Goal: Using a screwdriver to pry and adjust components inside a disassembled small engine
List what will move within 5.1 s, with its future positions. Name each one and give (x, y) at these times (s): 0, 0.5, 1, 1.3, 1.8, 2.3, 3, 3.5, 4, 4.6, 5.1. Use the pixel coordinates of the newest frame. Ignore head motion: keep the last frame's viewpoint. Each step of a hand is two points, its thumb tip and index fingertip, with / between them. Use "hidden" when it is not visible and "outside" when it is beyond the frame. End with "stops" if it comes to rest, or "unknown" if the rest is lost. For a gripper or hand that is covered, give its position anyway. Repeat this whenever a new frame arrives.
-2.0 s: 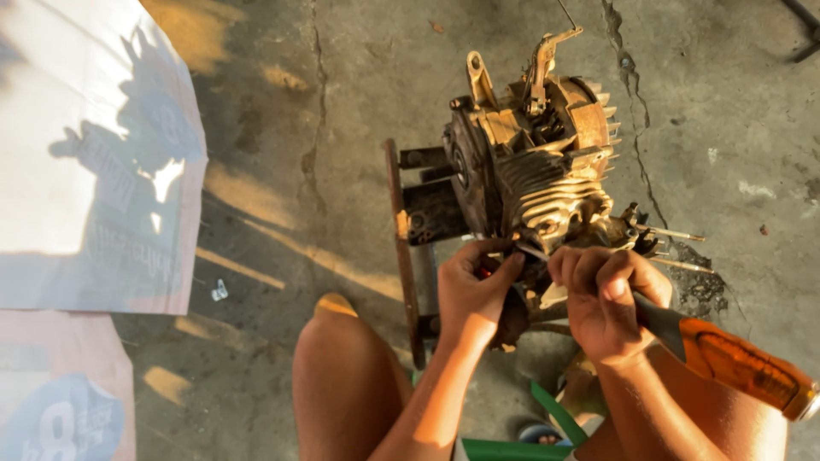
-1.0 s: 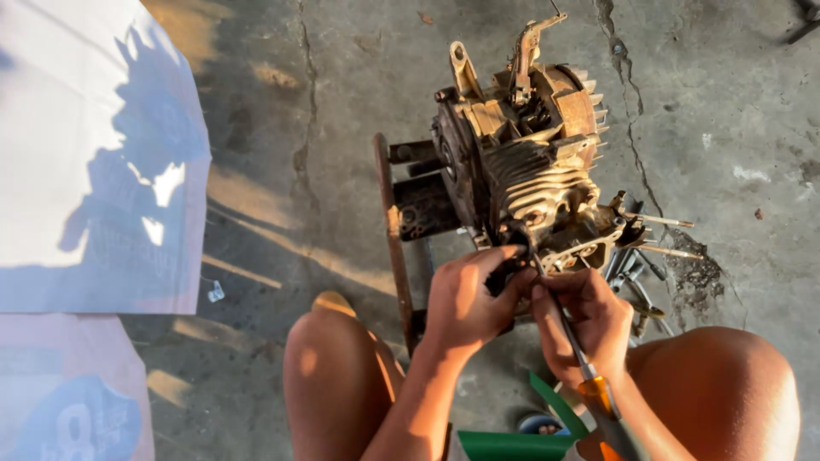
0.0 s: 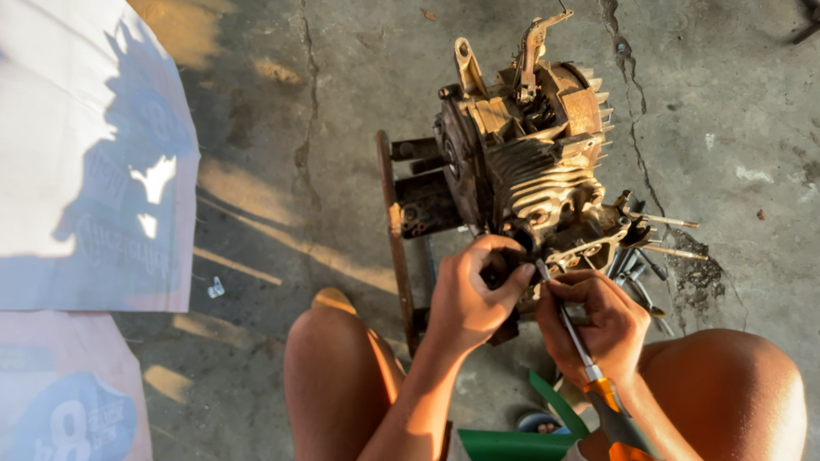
orange and grey screwdriver: (607, 400) (614, 398) (615, 392) (577, 405) (579, 404) (584, 395) (575, 399) (612, 398) (605, 400) (595, 395) (604, 393)
left hand: (527, 276)/(518, 254) (535, 293)/(540, 279) (520, 292)/(531, 264) (515, 292)/(517, 255) (520, 294)/(538, 268) (518, 293)/(515, 251) (515, 279)/(525, 267) (520, 286)/(521, 265) (522, 287)/(531, 268) (513, 282)/(524, 273) (510, 282)/(519, 263)
right hand: (547, 295)/(559, 299) (547, 292)/(557, 300) (546, 286)/(556, 289) (533, 287)/(547, 297) (535, 273)/(542, 296) (531, 272)/(545, 292) (530, 273)/(541, 290) (539, 287)/(549, 301) (537, 281)/(550, 294) (525, 271)/(534, 285) (532, 270)/(540, 294)

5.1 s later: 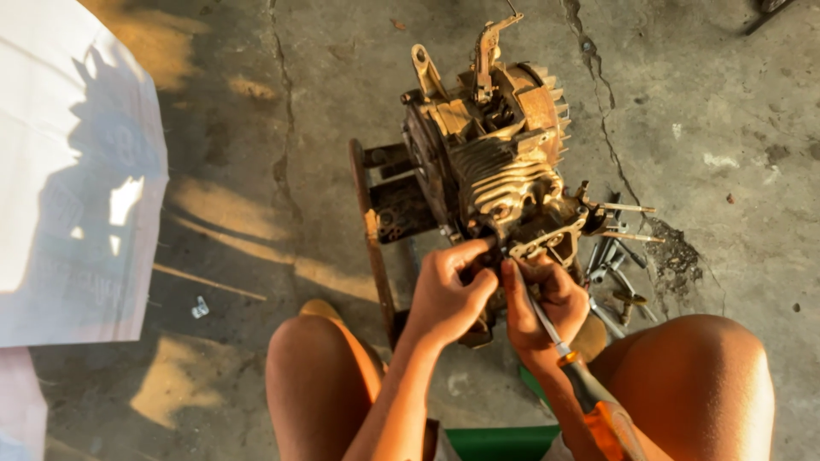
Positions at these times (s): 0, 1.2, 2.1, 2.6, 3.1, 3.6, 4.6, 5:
orange and grey screwdriver: (582, 380) (643, 357) (693, 164) (655, 141) (642, 119) (650, 143) (648, 135) (644, 132)
left hand: (485, 277)/(495, 259) (485, 267)/(488, 246) (493, 253)/(497, 236) (493, 244)/(493, 244) (485, 242)/(476, 258) (506, 256)/(500, 270) (506, 260)/(509, 263) (508, 261)/(513, 260)
right hand: (507, 264)/(516, 288) (534, 245)/(537, 274) (517, 209)/(559, 240) (520, 227)/(521, 237) (531, 200)/(528, 203) (526, 204)/(540, 202) stops

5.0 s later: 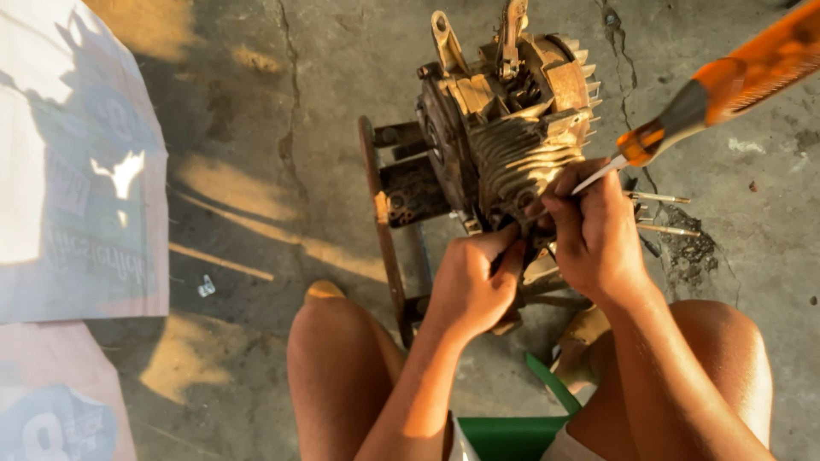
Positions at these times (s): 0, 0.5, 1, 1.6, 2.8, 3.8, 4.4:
orange and grey screwdriver: (679, 117) (658, 116) (663, 118) (618, 126) (599, 121) (580, 111) (599, 119)
right hand: (543, 191)/(560, 190) (539, 201)/(553, 199) (545, 194)/(559, 191) (524, 215)/(536, 209) (522, 213)/(535, 204) (516, 212)/(530, 204) (511, 222)/(523, 211)

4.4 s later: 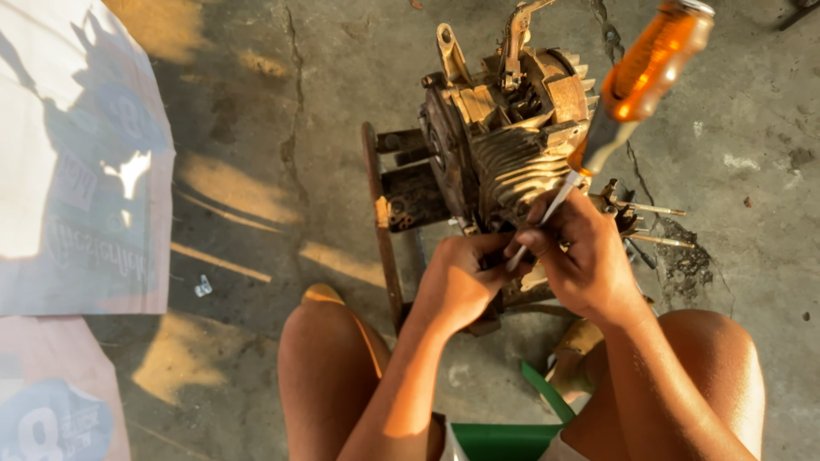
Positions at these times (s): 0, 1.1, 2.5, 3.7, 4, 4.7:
orange and grey screwdriver: (602, 134) (590, 150) (618, 165) (700, 154) stops
left hand: (512, 269)/(513, 264) (512, 270)/(503, 275) (524, 266)/(524, 239) (514, 265)/(499, 227) (530, 274)/(516, 243) (513, 266)/(488, 257)
right hand: (514, 232)/(526, 222) (494, 254)/(508, 238) (540, 247)/(544, 235) (570, 204)/(590, 198) (573, 203)/(590, 202) (569, 206)/(585, 204)

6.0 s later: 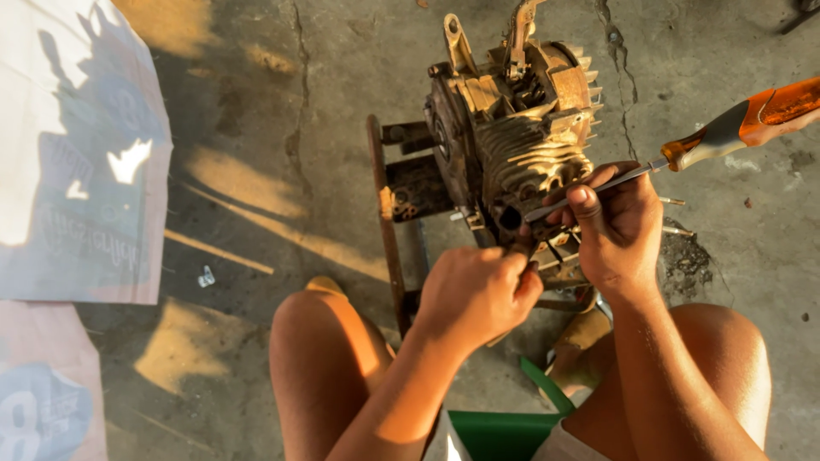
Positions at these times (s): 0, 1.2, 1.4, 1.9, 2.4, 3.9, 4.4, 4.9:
orange and grey screwdriver: (707, 142) (718, 159) (716, 157) (714, 157) (719, 163) (672, 223) (695, 202) (649, 229)
left hand: (532, 276)/(513, 283) (478, 231)/(478, 232) (476, 262)/(480, 234) (490, 236)/(467, 248) (510, 230)/(490, 223) (487, 219)/(492, 206) (493, 223)/(492, 207) (492, 215)/(494, 203)
right hand: (577, 190)/(583, 195) (581, 200)/(594, 201) (581, 199)/(594, 200) (581, 198)/(584, 205) (585, 202)/(587, 209) (535, 198)/(543, 205) (557, 193)/(557, 194) (535, 200)/(538, 210)

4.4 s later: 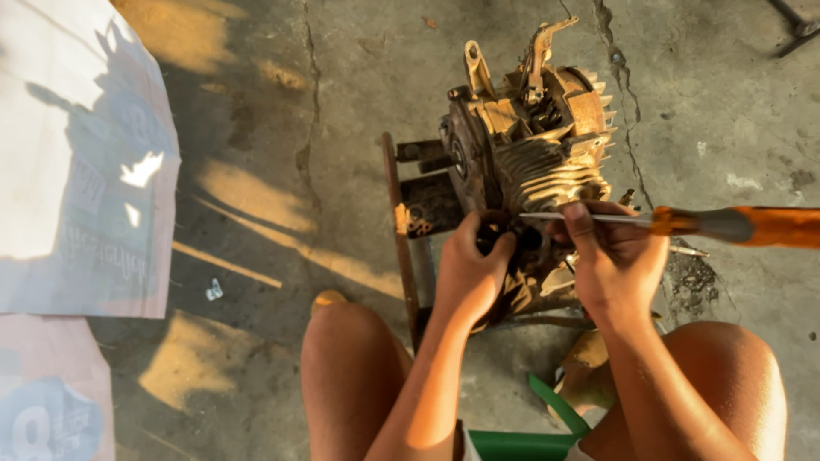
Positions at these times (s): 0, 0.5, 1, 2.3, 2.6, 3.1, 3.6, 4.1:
orange and grey screwdriver: (707, 224) (662, 249) (628, 269) (677, 255) (620, 309) (596, 328) (612, 323) (591, 335)
left hand: (509, 241)/(506, 224) (508, 232)/(508, 220) (511, 235)/(508, 223) (515, 230)/(496, 209) stops
right hand: (571, 212)/(570, 212) (549, 218)/(551, 228) (541, 215)/(542, 220) (548, 217)/(536, 223) (537, 226)/(532, 218) (538, 232)/(550, 238) (544, 229)/(556, 244) (537, 231)/(549, 248)

